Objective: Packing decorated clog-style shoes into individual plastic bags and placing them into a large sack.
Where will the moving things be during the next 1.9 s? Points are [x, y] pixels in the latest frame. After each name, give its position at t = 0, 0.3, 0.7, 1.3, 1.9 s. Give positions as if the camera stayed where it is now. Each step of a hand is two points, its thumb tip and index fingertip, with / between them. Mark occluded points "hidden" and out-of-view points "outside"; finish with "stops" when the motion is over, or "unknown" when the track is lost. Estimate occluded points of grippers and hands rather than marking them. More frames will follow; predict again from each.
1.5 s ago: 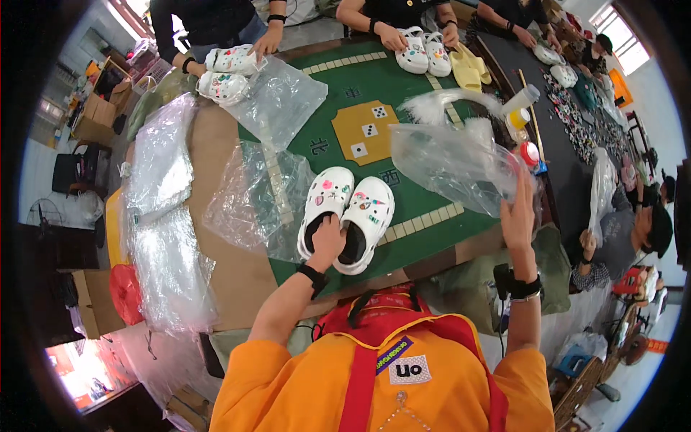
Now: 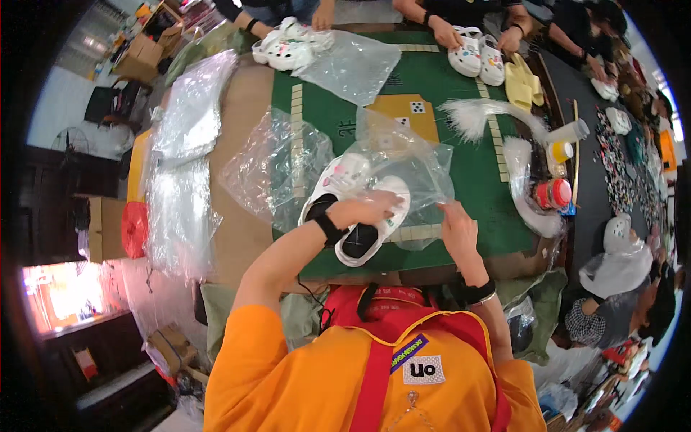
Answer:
pair of white decorated clogs: [355, 207] [354, 208] [358, 209] [393, 239] [384, 215]
clear plastic bag: [404, 171] [418, 161] [427, 149] [415, 161] [387, 160]
left hand: [390, 216]/[402, 200] [344, 229]/[331, 216] [355, 222]/[348, 213] [365, 246]/[377, 230] [378, 232]/[371, 224]
right hand: [450, 222]/[442, 208] [475, 177]/[477, 145] [471, 180]/[477, 145] [450, 230]/[439, 191] [397, 266]/[362, 257]

